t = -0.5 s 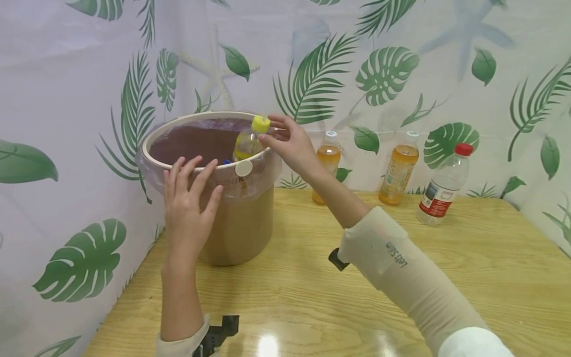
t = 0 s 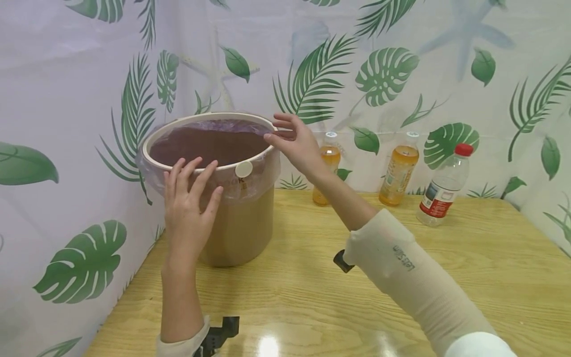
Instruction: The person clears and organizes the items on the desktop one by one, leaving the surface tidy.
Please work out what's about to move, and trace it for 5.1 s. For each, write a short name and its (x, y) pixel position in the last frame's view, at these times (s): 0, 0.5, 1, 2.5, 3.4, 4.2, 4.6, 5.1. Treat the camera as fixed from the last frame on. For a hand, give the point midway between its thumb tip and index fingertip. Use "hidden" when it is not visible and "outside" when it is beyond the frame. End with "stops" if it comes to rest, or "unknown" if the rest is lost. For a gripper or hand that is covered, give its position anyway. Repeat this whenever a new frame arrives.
clear water bottle with red cap: (443, 186) (443, 186) (443, 186) (443, 186) (443, 188) (438, 193) (432, 195) (415, 195)
right hand: (281, 131) (317, 137) (372, 137) (453, 165) (451, 167) (447, 170) (440, 171) (425, 171)

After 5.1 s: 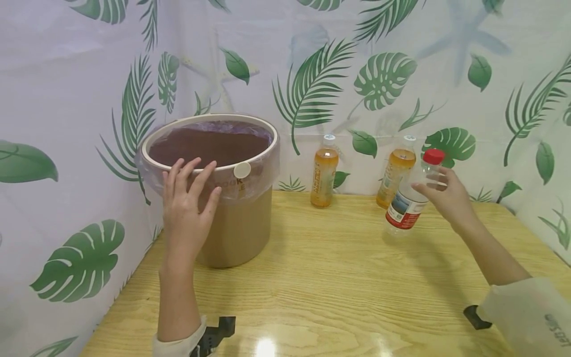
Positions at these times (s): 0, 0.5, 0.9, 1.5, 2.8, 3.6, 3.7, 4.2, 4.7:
clear water bottle with red cap: (411, 197) (394, 195) (384, 194) (372, 190) (362, 161) (360, 135) (360, 131) (350, 116) (330, 113)
right hand: (421, 174) (404, 173) (395, 174) (385, 170) (381, 150) (391, 129) (391, 126) (382, 116) (364, 111)

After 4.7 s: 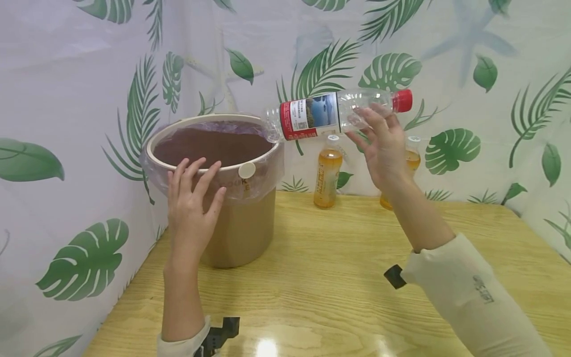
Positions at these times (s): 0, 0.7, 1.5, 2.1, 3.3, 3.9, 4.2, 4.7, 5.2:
clear water bottle with red cap: (335, 113) (305, 117) (278, 125) (260, 134) (244, 147) (239, 159) stops
right hand: (369, 112) (343, 113) (316, 117) (296, 122) (272, 133) (272, 136) (278, 136) (307, 139) (349, 141)

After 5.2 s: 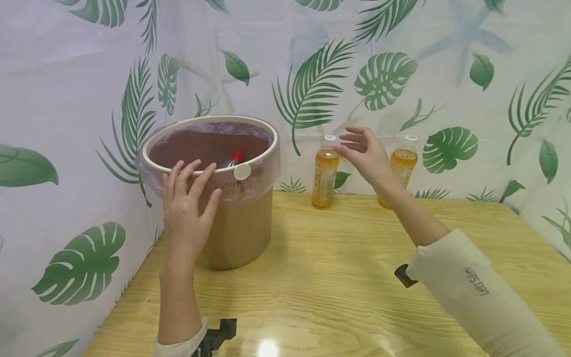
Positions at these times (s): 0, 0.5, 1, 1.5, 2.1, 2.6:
right hand: (345, 141) (389, 144) (411, 149) (411, 153) (402, 155) (402, 157)

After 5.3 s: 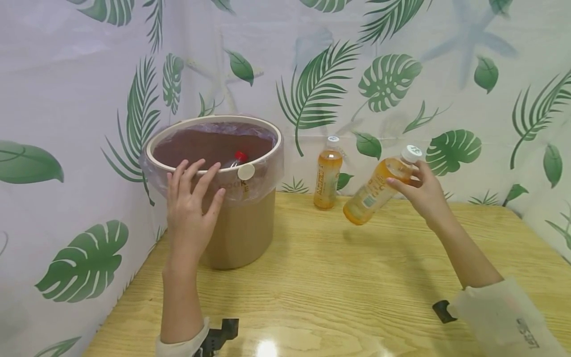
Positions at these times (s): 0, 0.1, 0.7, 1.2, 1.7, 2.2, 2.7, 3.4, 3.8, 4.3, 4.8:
orange-label bottle with white cap: (380, 187) (379, 187) (376, 178) (376, 170) (373, 158) (369, 140) (358, 117) (319, 113) (300, 118) (281, 123) (266, 130)
right hand: (394, 170) (394, 169) (393, 159) (398, 152) (400, 145) (399, 131) (393, 112) (359, 108) (340, 112) (320, 116) (302, 121)

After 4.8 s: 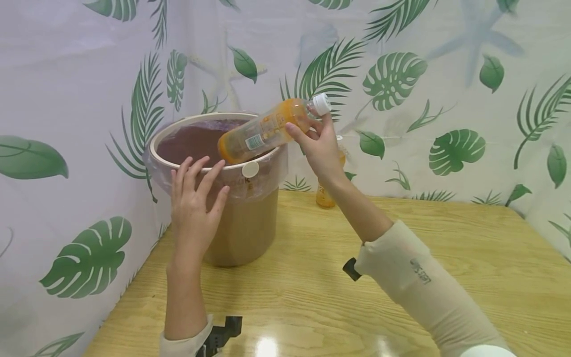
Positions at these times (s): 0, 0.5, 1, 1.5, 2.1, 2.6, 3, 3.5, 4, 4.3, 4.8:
orange-label bottle with white cap: (270, 130) (259, 135) (244, 151) hidden hidden hidden hidden hidden hidden hidden hidden
orange-label bottle with white cap: (327, 190) (327, 190) (327, 190) (327, 190) (327, 190) (327, 190) (323, 172) (323, 172) (330, 174) (336, 175) (342, 179)
right hand: (306, 121) (291, 125) (286, 130) (295, 130) (338, 135) (344, 150) (340, 156) (339, 157) (341, 155) (347, 155) (354, 151)

